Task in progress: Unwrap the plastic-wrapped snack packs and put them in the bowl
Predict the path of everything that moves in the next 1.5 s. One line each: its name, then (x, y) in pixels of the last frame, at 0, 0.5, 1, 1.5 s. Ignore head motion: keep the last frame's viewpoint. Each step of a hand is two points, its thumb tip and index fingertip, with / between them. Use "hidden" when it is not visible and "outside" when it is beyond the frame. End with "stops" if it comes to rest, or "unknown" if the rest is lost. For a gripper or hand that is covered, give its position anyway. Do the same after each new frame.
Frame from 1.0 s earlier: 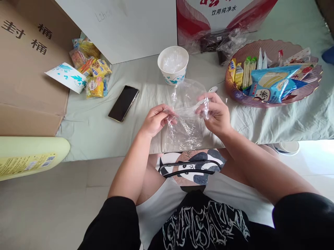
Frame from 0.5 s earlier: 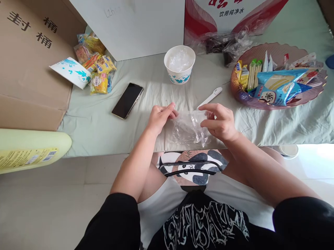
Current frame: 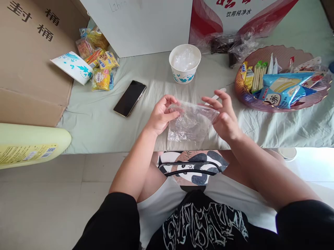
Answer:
clear plastic wrap sheet: (191, 121) (193, 115) (197, 118) (202, 101)
left hand: (182, 114)/(174, 103) (188, 119)/(187, 114) (179, 106)/(179, 111) (189, 110)/(184, 105)
right hand: (218, 116)/(211, 92) (198, 117)/(200, 111) (214, 108)/(209, 117) (205, 108)/(212, 109)

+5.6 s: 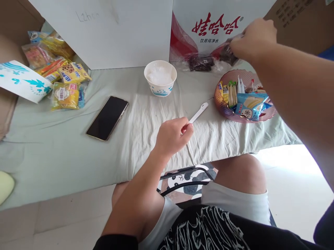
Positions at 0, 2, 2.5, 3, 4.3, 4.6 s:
clear plastic wrap sheet: (227, 51) hidden (188, 123) (184, 122) (187, 121) (179, 117)
brown chocolate snack packs: (228, 54) (181, 125) (182, 126) (180, 125) (183, 122) (173, 118)
white utility knife: (197, 114) (197, 114) (197, 114) (197, 114) (197, 114) (193, 119)
left hand: (190, 125)/(183, 135) (188, 132)/(180, 113) (186, 132)/(180, 115) (186, 131)/(179, 115) (193, 126)/(181, 110) (181, 119)/(165, 102)
right hand: (223, 36)/(237, 42) (226, 129)/(215, 124) unknown

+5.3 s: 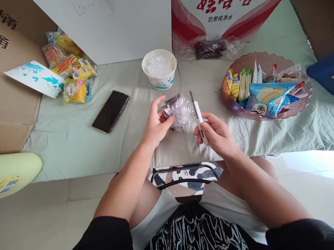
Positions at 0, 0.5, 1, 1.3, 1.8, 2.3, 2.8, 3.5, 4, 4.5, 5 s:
clear plastic wrap sheet: (180, 112) (164, 100) (184, 120) (181, 120) (168, 124) (179, 122) (170, 139) (176, 145) (178, 141) (188, 134) (169, 122)
brown chocolate snack packs: (176, 112) (160, 102) (180, 120) (181, 123) (183, 129) (186, 124) (187, 126) (183, 131) (206, 122) (300, 71) (243, 77)
white utility knife: (200, 121) (186, 127) (201, 115) (199, 112) (200, 110) stops
left hand: (179, 115)/(166, 98) (160, 106)/(149, 91) (178, 118)/(171, 113) (175, 121)/(168, 106) (149, 112)/(152, 103) (155, 116)/(154, 117) (166, 151)/(169, 143) (174, 118)/(171, 126) (172, 111)/(166, 117) (177, 111)/(172, 116) (175, 115)/(168, 120)
right hand: (198, 121)/(194, 118) (187, 135)/(190, 128) (201, 121)/(204, 115) (201, 121)/(200, 114) (195, 128)/(190, 116) (223, 120)/(226, 119) (198, 139)/(194, 136) (189, 141)/(179, 136) (200, 126)/(197, 118) (289, 75)/outside (246, 59)/(245, 60)

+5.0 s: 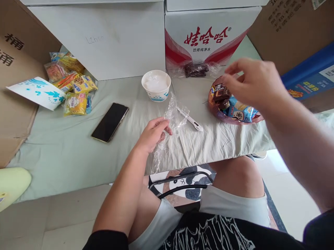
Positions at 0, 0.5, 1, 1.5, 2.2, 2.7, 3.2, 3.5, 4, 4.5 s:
clear plastic wrap sheet: (167, 128) (170, 153) (168, 139) (172, 127) (171, 131) (181, 135) (205, 160) (191, 159) (184, 133) (182, 129)
left hand: (172, 123)/(166, 127) (174, 130)/(166, 136) (158, 128)/(150, 114) (141, 111)/(138, 113) (148, 121)/(144, 119) (133, 108)/(138, 122) (144, 128)/(140, 115) (162, 132)/(162, 118) (172, 122)/(180, 122) (173, 125)/(170, 123)
right hand: (222, 80)/(222, 81) (184, 129)/(187, 126) (190, 130)/(192, 124) (202, 121)/(207, 123) (203, 123)/(203, 126) (221, 116)/(214, 127) (242, 127)/(219, 128) (183, 144)/(177, 145) (188, 131)/(188, 130) (188, 127)/(186, 124)

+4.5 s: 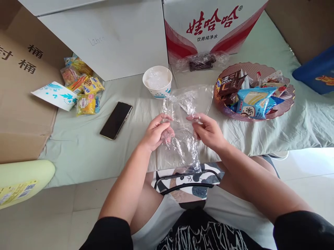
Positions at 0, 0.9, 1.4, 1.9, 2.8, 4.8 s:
clear plastic wrap sheet: (184, 126) (181, 135) (178, 131) (179, 128) (179, 119) hidden
left hand: (173, 123)/(171, 120) (173, 128)/(161, 128) (173, 127)/(170, 124) (170, 131)/(166, 126) (172, 125)/(168, 122) (160, 125)/(162, 128)
right hand: (189, 124)/(188, 122) (186, 131)/(187, 116) (185, 127)/(188, 130) (189, 125)/(192, 120) (191, 127)/(193, 128) unknown

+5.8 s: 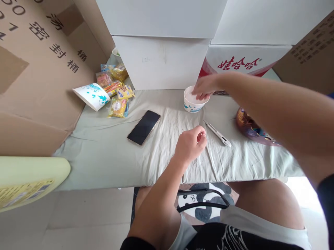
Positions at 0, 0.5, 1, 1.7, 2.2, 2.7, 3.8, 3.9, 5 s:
plastic-wrapped brown snack packs: (221, 92) (217, 89) (218, 93) (223, 125) (228, 135) (226, 137) (217, 150) (217, 150) (220, 147)
left hand: (203, 136)/(204, 140) (204, 136)/(205, 139) (204, 137)/(204, 140) (219, 130)/(213, 124) (207, 126)/(196, 138) (233, 149)/(224, 142) (214, 148)/(220, 140) (215, 149)/(223, 142) (235, 169)/(224, 143)
right hand: (190, 93)/(197, 92) (222, 97)/(223, 93) (215, 90)/(219, 91) (215, 123)/(219, 123) (224, 134)/(228, 132) (241, 143)/(233, 137) (219, 152)/(219, 140) (218, 153)/(217, 135) (219, 151)/(215, 136)

